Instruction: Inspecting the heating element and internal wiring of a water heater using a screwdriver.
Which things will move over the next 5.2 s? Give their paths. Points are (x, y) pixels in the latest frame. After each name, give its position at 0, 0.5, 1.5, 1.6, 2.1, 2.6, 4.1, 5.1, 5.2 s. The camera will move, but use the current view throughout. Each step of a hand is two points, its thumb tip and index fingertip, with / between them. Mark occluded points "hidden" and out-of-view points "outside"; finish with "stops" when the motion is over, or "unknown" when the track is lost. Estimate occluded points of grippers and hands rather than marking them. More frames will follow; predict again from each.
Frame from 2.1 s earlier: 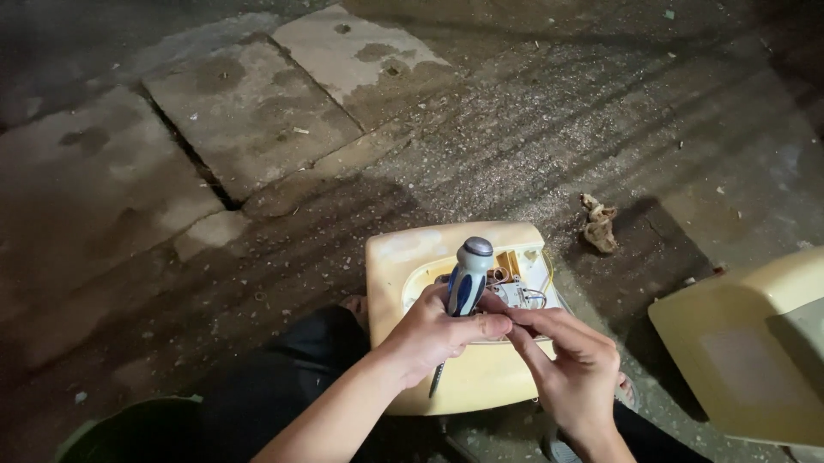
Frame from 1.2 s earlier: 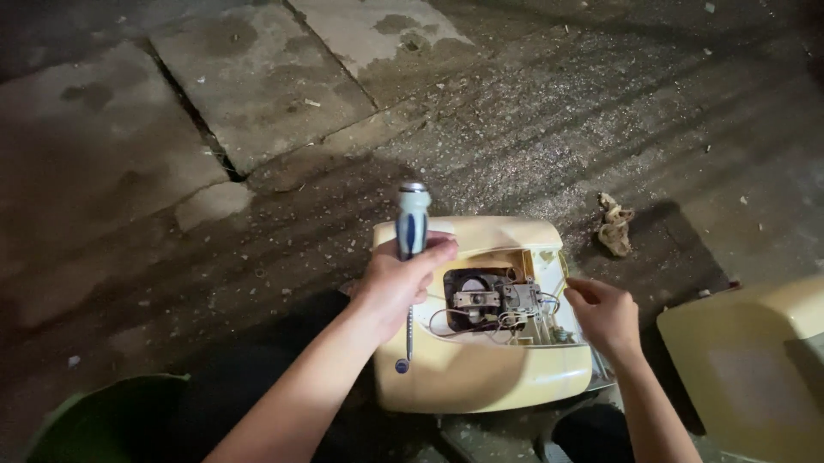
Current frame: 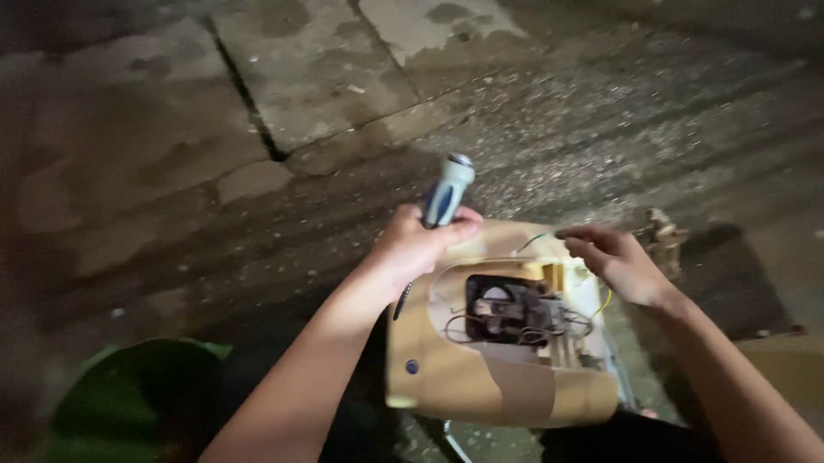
blue and white screwdriver: (434, 228) (448, 265) (466, 269) (468, 272) (465, 271) (445, 272) (461, 273) stops
yellow wire with green tip: (592, 268) (492, 243) (517, 247) (518, 248) (541, 249) (562, 250) (552, 248) stops
left hand: (476, 226)/(471, 217) (473, 282)/(469, 272) (494, 283)/(491, 274) (496, 285)/(493, 275) (490, 284)/(484, 275) (461, 285)/(450, 279) (465, 285)/(458, 278) (473, 288)/(456, 273) (472, 288)/(455, 273)
right hand: (569, 246)/(560, 239) (487, 255)/(492, 261) (516, 247)/(523, 269) (515, 250)/(518, 265) (513, 259)/(508, 273) (478, 260)/(476, 262) (495, 305)/(500, 294) (483, 301)/(484, 287) (484, 302)/(484, 289)

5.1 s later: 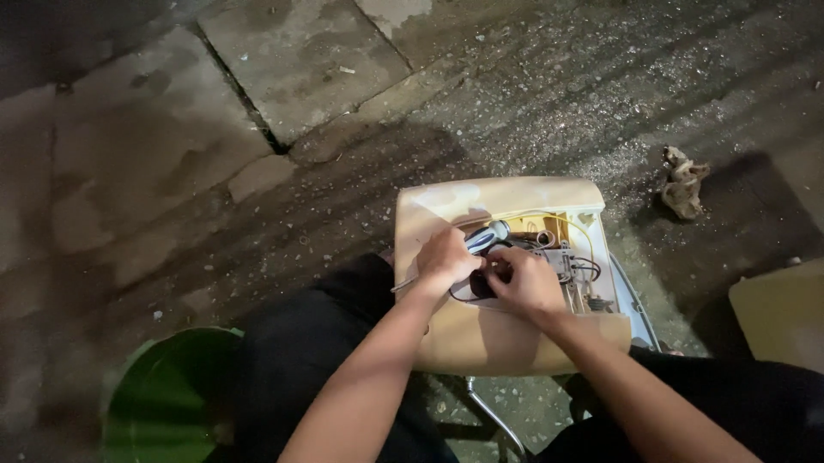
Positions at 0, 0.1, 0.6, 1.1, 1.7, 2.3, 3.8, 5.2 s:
blue and white screwdriver: (461, 252) (462, 253) (460, 249) (469, 206) (477, 209) (451, 234) (490, 229) (479, 227)
yellow wire with green tip: (551, 213) (552, 215) (547, 213) (544, 213) (548, 212) (542, 210) (540, 212) (472, 224)
left hand: (480, 263)/(463, 251) (480, 263)/(462, 251) (485, 262)/(470, 251) (500, 188)/(488, 212) (498, 203)/(478, 209) (474, 242)/(456, 249) (506, 244)/(488, 235) (460, 250)/(462, 252)
right hand: (490, 275)/(491, 261) (492, 276)/(491, 263) (486, 274)/(491, 264) (481, 270)/(482, 263) (488, 271)/(486, 263) (482, 268)/(483, 261) (506, 256)/(502, 236) (515, 232)/(477, 191)

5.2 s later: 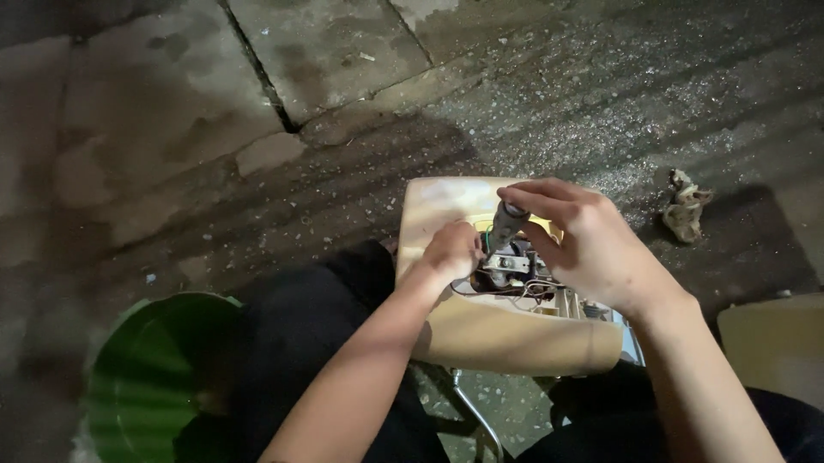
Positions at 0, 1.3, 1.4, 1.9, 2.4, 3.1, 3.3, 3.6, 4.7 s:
right hand: (539, 237)/(505, 192) (512, 215)/(513, 180) (517, 217)/(505, 177) (494, 204)/(537, 201) (505, 221)/(500, 183) (499, 218)/(515, 201) (492, 226)/(498, 215) (499, 215)/(510, 200) (485, 229)/(505, 197)

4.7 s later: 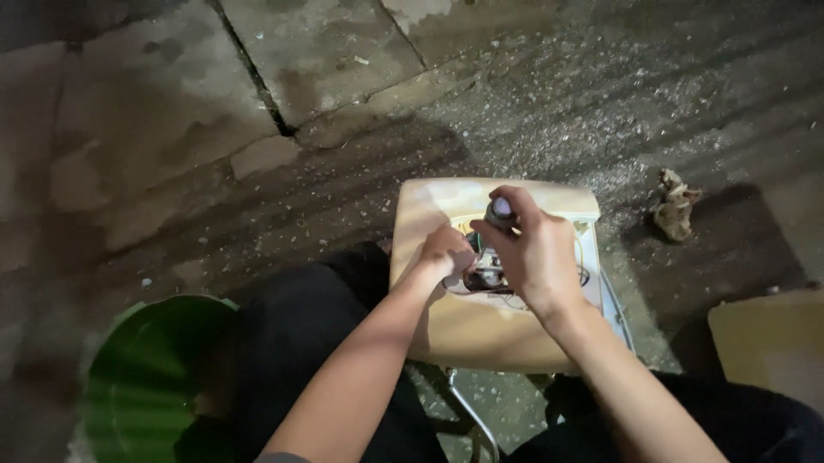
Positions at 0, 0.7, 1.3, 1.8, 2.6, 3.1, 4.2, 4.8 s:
blue and white screwdriver: (497, 223) (502, 235) (509, 241) (499, 241) (484, 225) (489, 381) hidden (435, 318)
yellow wire with green tip: (478, 226) (554, 240) stops
left hand: (471, 262)/(473, 263) (469, 258)/(474, 258) (469, 252)/(476, 259) (479, 268)/(485, 255) (461, 225)/(470, 219) (492, 334)/(496, 358) unknown
right hand: (476, 230)/(495, 198) (471, 238)/(503, 216) (478, 237)/(516, 223) (472, 254)/(497, 225) (468, 250)/(475, 209) (449, 460)/(446, 432) (567, 380)/(569, 377) (547, 374)/(552, 379)

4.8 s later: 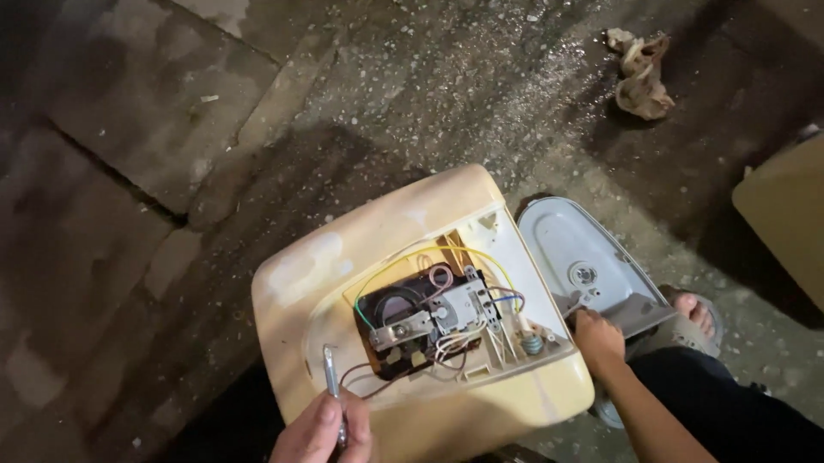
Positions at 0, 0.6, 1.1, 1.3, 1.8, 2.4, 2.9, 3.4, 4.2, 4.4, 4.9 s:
blue and white screwdriver: (337, 412) (345, 412) (318, 406) (332, 409) (327, 413) (331, 408) (401, 450) outside outside (436, 448) (476, 343)
small black cable clamp: hidden hidden hidden hidden hidden hidden hidden outside outside (512, 417) (526, 313)
left hand: (326, 407)/(362, 439) (338, 382)/(365, 422) (310, 388)/(342, 419) (322, 390)/(353, 421) (313, 382)/(346, 413) (322, 382)/(355, 413) (455, 441)/(460, 449) outside outside (489, 415)/(495, 432) (498, 307)/(502, 306)
right hand: (569, 330)/(579, 329) (581, 329)/(582, 321) (572, 317)/(586, 309) (572, 315)/(586, 307) (579, 307)/(587, 313) (578, 308)/(585, 324) (605, 299)/(603, 308) outside outside/(721, 452) (704, 359)/(663, 336) (549, 326)/(550, 309)

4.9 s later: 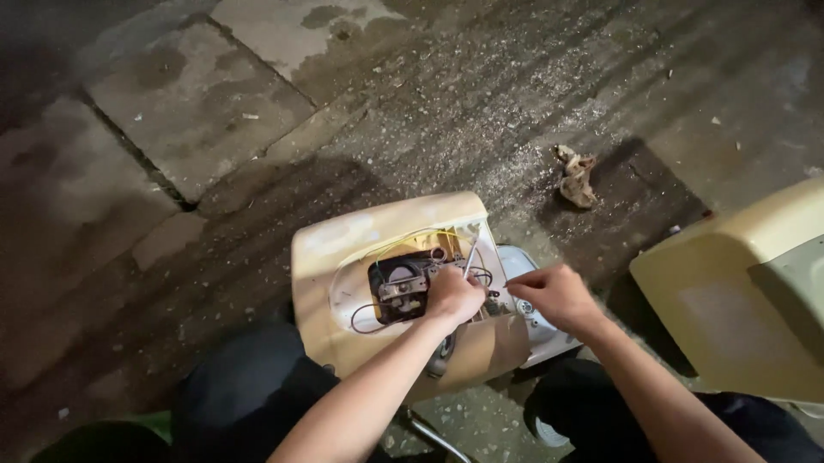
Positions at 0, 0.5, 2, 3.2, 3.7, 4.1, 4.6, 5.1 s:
blue and white screwdriver: (453, 315) (458, 311) (480, 276) (473, 277) (434, 288) (430, 286) (427, 297) (427, 301)
left hand: (474, 286)/(474, 292) (479, 286)/(473, 293) (479, 291)/(474, 297) (487, 285)/(472, 287) (477, 284)/(463, 277) (477, 284)/(465, 278) (469, 287)/(459, 292) (464, 286)/(461, 291)
right hand: (510, 292)/(510, 287) (504, 297)/(503, 295) (498, 294)/(499, 292) (497, 300)/(493, 296) (494, 302)/(487, 298) (488, 301)/(487, 296) (494, 300)/(494, 291) (489, 299)/(493, 293)

